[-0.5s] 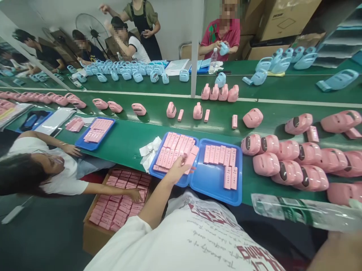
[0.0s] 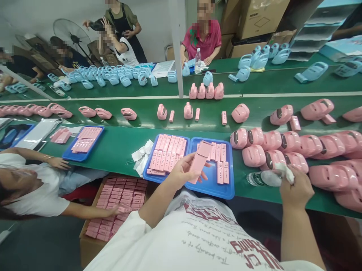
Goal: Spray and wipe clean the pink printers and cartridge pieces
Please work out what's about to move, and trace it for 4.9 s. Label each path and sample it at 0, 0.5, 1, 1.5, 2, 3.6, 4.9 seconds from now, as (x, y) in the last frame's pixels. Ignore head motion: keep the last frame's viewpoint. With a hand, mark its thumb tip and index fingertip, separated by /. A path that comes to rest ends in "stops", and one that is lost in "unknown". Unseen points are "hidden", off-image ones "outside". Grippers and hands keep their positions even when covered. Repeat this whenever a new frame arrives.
white wiping cloth: (286, 172) (274, 161) (205, 177) (223, 180) (234, 161) (201, 174) outside
pink cartridge piece: (199, 162) (212, 166) (209, 162) (206, 158) (214, 163) hidden hidden
left hand: (201, 172)/(204, 158) (215, 179)/(212, 157) (194, 160)/(202, 157) (186, 147)/(209, 154) (213, 160)/(215, 163) (196, 148)/(210, 161) unknown
right hand: (284, 170)/(282, 169) (283, 155)/(272, 156) (204, 187)/(202, 173) (230, 183)/(217, 171) (239, 162)/(227, 155) (203, 188)/(193, 178) outside

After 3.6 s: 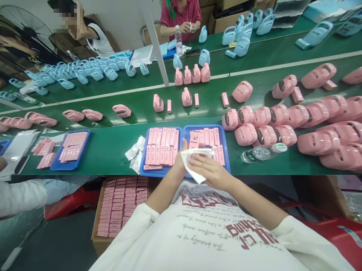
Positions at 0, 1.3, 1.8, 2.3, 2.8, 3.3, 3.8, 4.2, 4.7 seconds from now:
white wiping cloth: (194, 163) outside outside (330, 152) (266, 146) (348, 153) outside (315, 143) (290, 164)
clear plastic bottle: (262, 154) (262, 154) (262, 154) (262, 154) (257, 152) (301, 156) (313, 156) (297, 152) (301, 154)
pink cartridge piece: hidden hidden hidden hidden (266, 150) (283, 154) (309, 150) (285, 156) (276, 143)
right hand: (197, 176)/(186, 168) outside outside (357, 147)/(328, 147) (265, 145)/(261, 141) (345, 142)/(344, 148) outside (320, 142)/(308, 139) (294, 181)/(280, 167)

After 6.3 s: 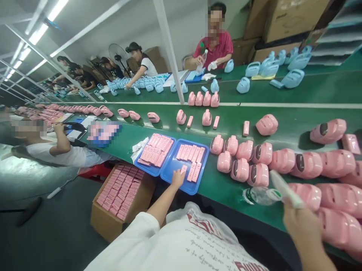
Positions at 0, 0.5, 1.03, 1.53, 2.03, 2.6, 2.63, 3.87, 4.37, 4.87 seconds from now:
white wiping cloth: (286, 190) (278, 190) (232, 130) (211, 127) (212, 120) (186, 130) (186, 130) (182, 166) (193, 165) (205, 163)
clear plastic bottle: (261, 196) (258, 196) (213, 142) (203, 136) (204, 132) stops
pink printer with handle: (153, 117) (153, 117) (153, 117) (155, 118) (152, 118) (157, 123) (157, 123) (168, 142) (189, 159) (183, 151)
left hand: (186, 172)/(183, 170) (187, 172)/(184, 170) (161, 137)/(162, 134) (155, 117)/(154, 115) (152, 116)/(153, 116) (162, 127)/(166, 126) (164, 127)/(167, 126) unknown
right hand: (288, 200)/(278, 194) (273, 190)/(275, 184) (225, 130)/(232, 130) (208, 129)/(211, 127) (213, 116)/(214, 123) (185, 131)/(181, 128) (185, 132)/(182, 128) (174, 168)/(178, 163) unknown

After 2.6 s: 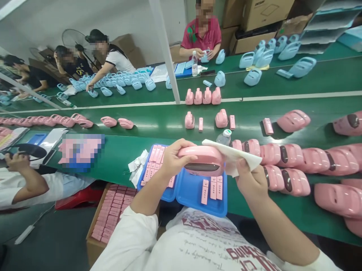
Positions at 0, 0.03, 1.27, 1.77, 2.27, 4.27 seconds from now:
white wiping cloth: (233, 156) (234, 157) (251, 222) (273, 221) (298, 219) (270, 191)
pink printer with handle: (201, 160) (203, 162) (236, 194) (244, 196) (253, 199) (237, 184)
right hand: (237, 160)/(219, 150) (238, 161)/(220, 151) (234, 223)/(242, 216) unknown

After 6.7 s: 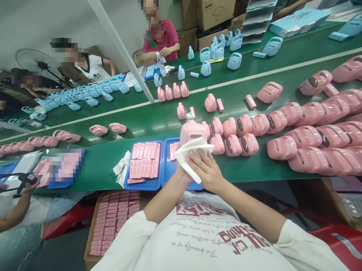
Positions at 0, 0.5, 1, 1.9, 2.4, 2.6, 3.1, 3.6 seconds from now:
white wiping cloth: (191, 156) (224, 157) (208, 147) (215, 148) (204, 151) (219, 144) (219, 158) (197, 138)
pink printer with handle: hidden (179, 148) (189, 157) (196, 157) (195, 159) (197, 158) (207, 165) (189, 147)
right hand: (196, 170)/(186, 158) (238, 153)/(224, 147) (204, 168)/(194, 149) (213, 155)/(206, 144) (206, 156)/(196, 153) (221, 143)/(209, 144) (215, 150)/(213, 159) (190, 138)/(192, 140)

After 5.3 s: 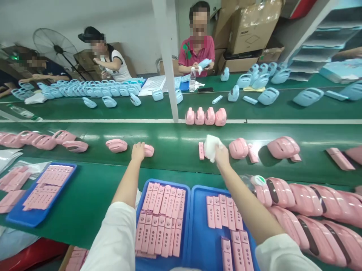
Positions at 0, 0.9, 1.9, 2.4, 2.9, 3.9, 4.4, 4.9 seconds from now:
white wiping cloth: hidden (268, 222) hidden outside outside (300, 171) (282, 167) (266, 163)
clear plastic bottle: (252, 183) (252, 183) (252, 183) (252, 183) (252, 183) (261, 179) (254, 178) (247, 177)
pink printer with handle: (146, 151) hidden hidden hidden hidden outside outside outside
left hand: (143, 150)/(144, 144) (259, 232)/(245, 209) outside/(290, 270) outside/(246, 243) outside outside/(162, 246) outside/(170, 234) outside/(183, 234)

